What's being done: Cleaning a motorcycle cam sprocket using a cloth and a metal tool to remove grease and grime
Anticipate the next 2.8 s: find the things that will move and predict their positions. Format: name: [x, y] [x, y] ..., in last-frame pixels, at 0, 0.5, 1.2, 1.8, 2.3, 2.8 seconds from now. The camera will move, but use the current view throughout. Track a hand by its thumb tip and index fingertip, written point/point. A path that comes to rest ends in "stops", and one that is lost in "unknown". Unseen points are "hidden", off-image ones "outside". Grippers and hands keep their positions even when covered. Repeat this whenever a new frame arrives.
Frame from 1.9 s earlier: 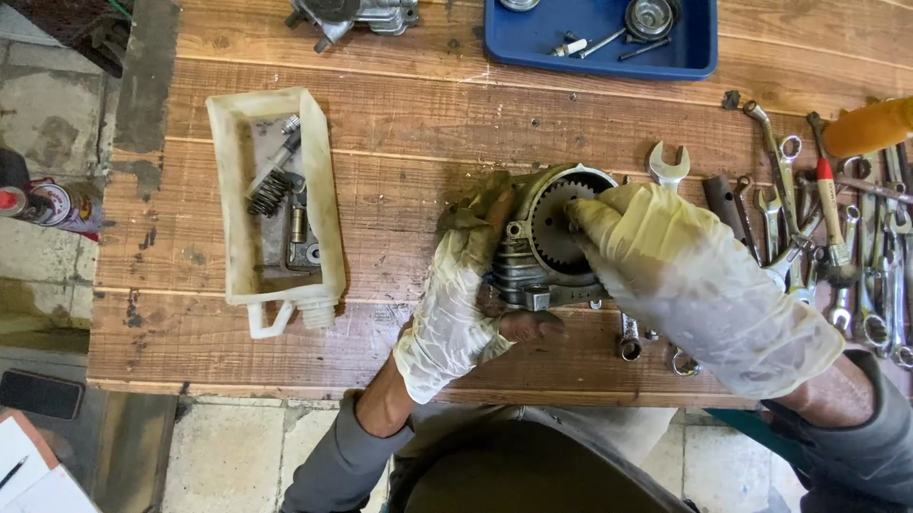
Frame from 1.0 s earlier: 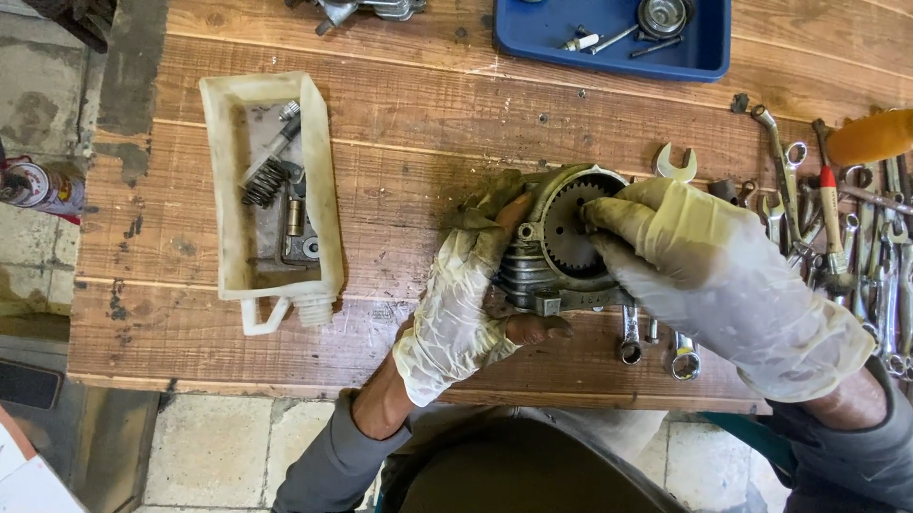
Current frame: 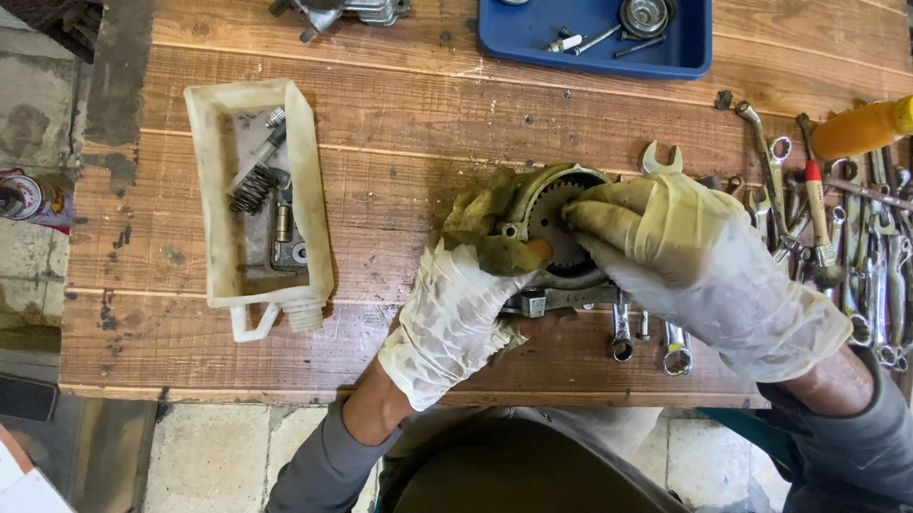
left hand: [550, 325]/[551, 247] [508, 293]/[539, 251] [547, 254]/[514, 174] stops
right hand: [587, 230]/[576, 210] [583, 239]/[586, 197] [586, 240]/[576, 198] [582, 229]/[569, 201] [574, 239]/[572, 188] [579, 235]/[575, 201]

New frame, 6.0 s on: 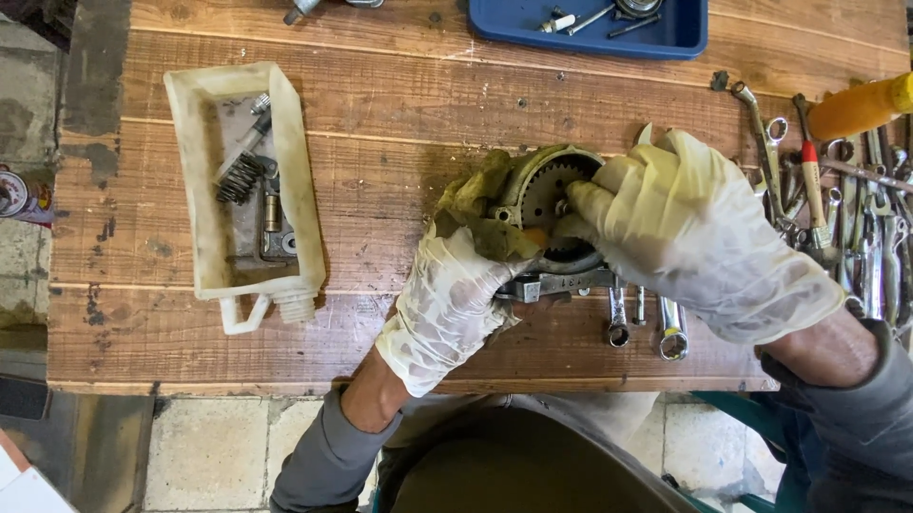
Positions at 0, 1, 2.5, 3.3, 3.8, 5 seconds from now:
cylinder head with cam sprocket: [551, 222] [552, 221] [555, 220] [552, 220] [571, 221] [601, 226]
left hand: [547, 274]/[535, 204] [538, 301]/[545, 235] [559, 298]/[553, 244] [549, 296]/[547, 244] [595, 325]/[555, 164] [606, 310]/[582, 182]
right hand: [587, 201]/[595, 192] [593, 194]/[573, 178] [609, 194]/[572, 187] [585, 200]/[565, 189] [616, 185]/[593, 171] [723, 184]/[702, 165]

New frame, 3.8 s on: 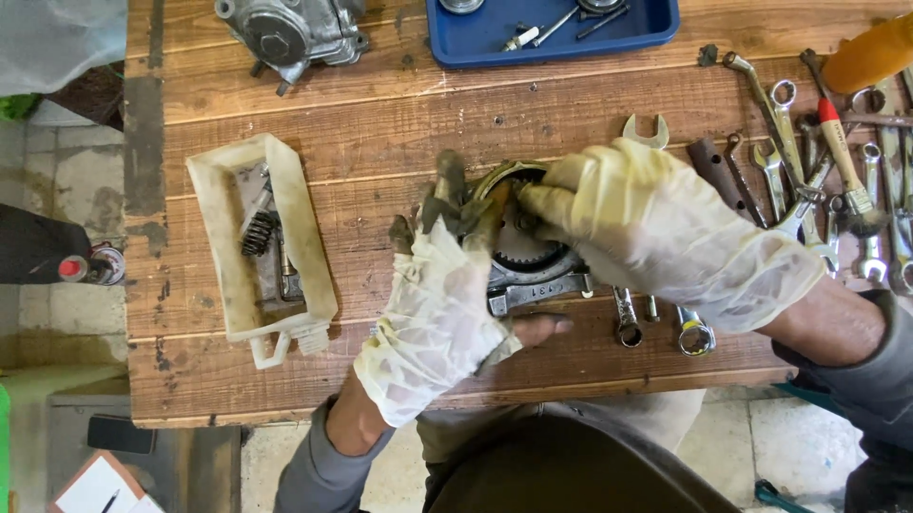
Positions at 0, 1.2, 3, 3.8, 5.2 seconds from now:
cylinder head with cam sprocket: [521, 235] [546, 236] [545, 228] [518, 229] [557, 228]
left hand: [564, 331]/[493, 185] [569, 315]/[519, 198] [517, 226]/[508, 181] [462, 208]/[472, 215] [544, 220]/[543, 142]
right hand: [563, 193]/[537, 184] [659, 177]/[639, 161] [727, 306]/[734, 281] [709, 313]/[719, 286] [674, 303]/[674, 278]

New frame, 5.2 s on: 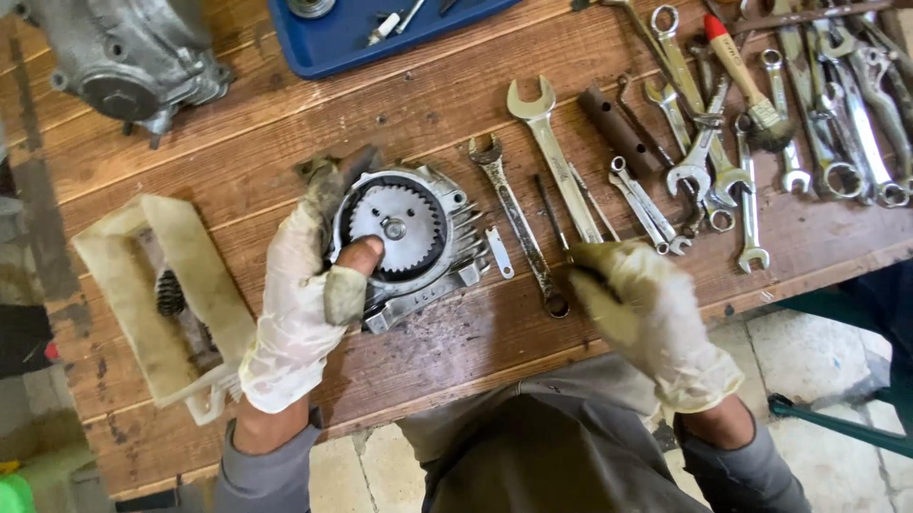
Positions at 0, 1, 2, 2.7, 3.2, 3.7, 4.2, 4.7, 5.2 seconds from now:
left hand: [379, 237]/[367, 154] [373, 235]/[363, 159] stops
right hand: [578, 273]/[574, 247] [664, 238]/[665, 217] [721, 119]/[719, 97] [802, 113]/[792, 100] [775, 176]/[758, 152] [759, 173]/[740, 150] [729, 168]/[746, 123] [704, 165]/[716, 167] [728, 160]/[737, 172]

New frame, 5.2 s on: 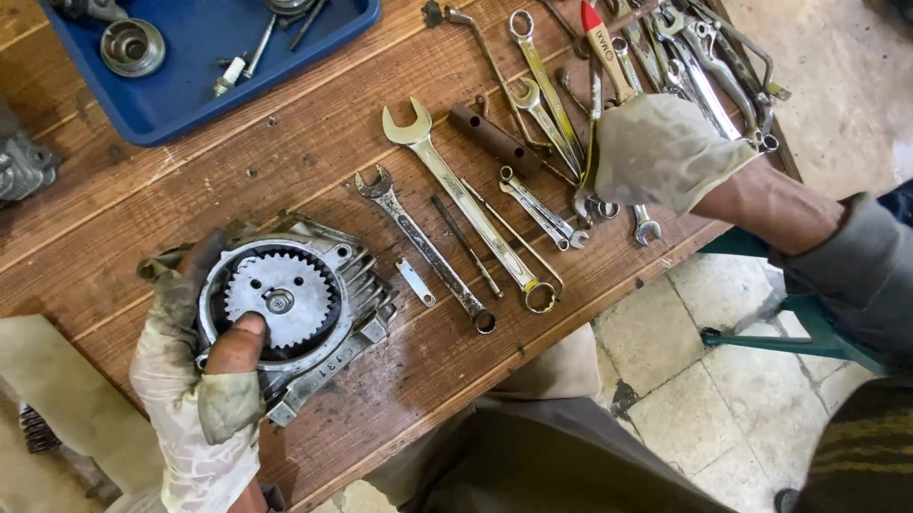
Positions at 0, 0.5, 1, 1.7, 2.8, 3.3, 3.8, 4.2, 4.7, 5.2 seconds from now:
cylinder head with cam sprocket: [288, 313] [282, 314] [247, 330] [246, 330] [283, 317] [302, 300] [290, 311] [308, 299] [307, 299] [287, 314]
sprocket centre bolt: [280, 301] [280, 301] [280, 301] [280, 301] [272, 307] [256, 316] [275, 308] [283, 302] [270, 311] [270, 311]
dark combination wrench: hidden [619, 127] [530, 136] [273, 160] [358, 215] [346, 216] [378, 236] [407, 267] [414, 207] [452, 266]
left hand: [253, 319]/[210, 243] [246, 324]/[203, 246] [198, 344]/[182, 251] [208, 341]/[178, 259] [272, 341]/[231, 276] [277, 340]/[278, 328] [266, 363]/[283, 355] [275, 350]/[285, 333] [318, 328]/[282, 301] [246, 353]/[247, 323]
right hand: [601, 144]/[612, 153] [676, 159]/[669, 155] [617, 136]/[596, 118] [254, 241]/[248, 210] [376, 217]/[345, 177] [382, 184]/[365, 164] [410, 214]/[403, 204] [440, 254]/[425, 242] [489, 218]/[457, 193] [483, 287]/[454, 281]

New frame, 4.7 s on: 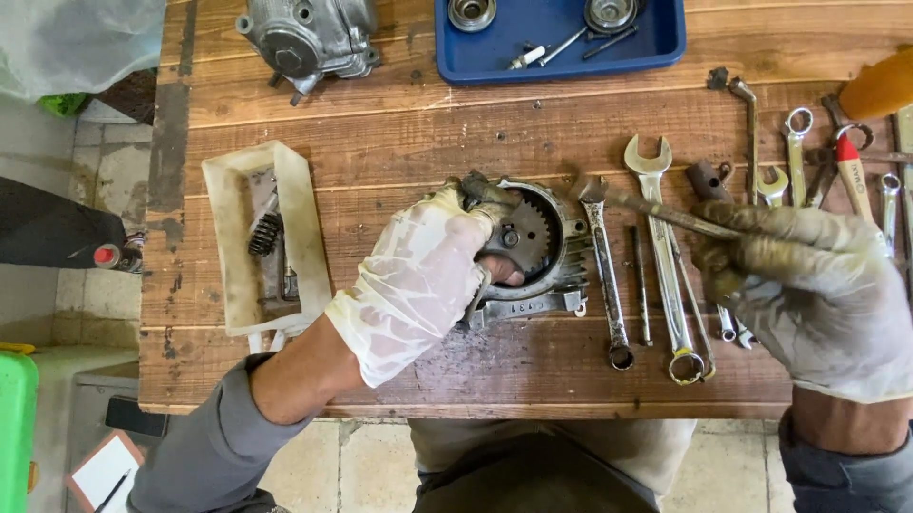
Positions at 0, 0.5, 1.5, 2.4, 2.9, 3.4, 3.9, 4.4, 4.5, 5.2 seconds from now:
dark combination wrench: [685, 219] [687, 283] [614, 219] [608, 257] [664, 254] [607, 214] [583, 184] [601, 208] [604, 225] [637, 261]
left hand: [513, 274]/[496, 239] [477, 259]/[486, 238] [476, 271]/[479, 275] [463, 268]/[475, 261] [427, 224]/[445, 220] [451, 281]/[481, 236] [454, 300]/[481, 233] [461, 268]/[478, 259] [471, 268]/[474, 268] [461, 254]/[478, 238]
right hand: [749, 261]/[743, 226] [710, 313]/[680, 296] [634, 233]/[611, 203] [623, 280]/[604, 256] [693, 269]/[672, 249] [627, 213]/[612, 204] [593, 171]/[600, 181] [615, 210]/[605, 194] [613, 228]/[608, 221] [660, 289]/[639, 274]

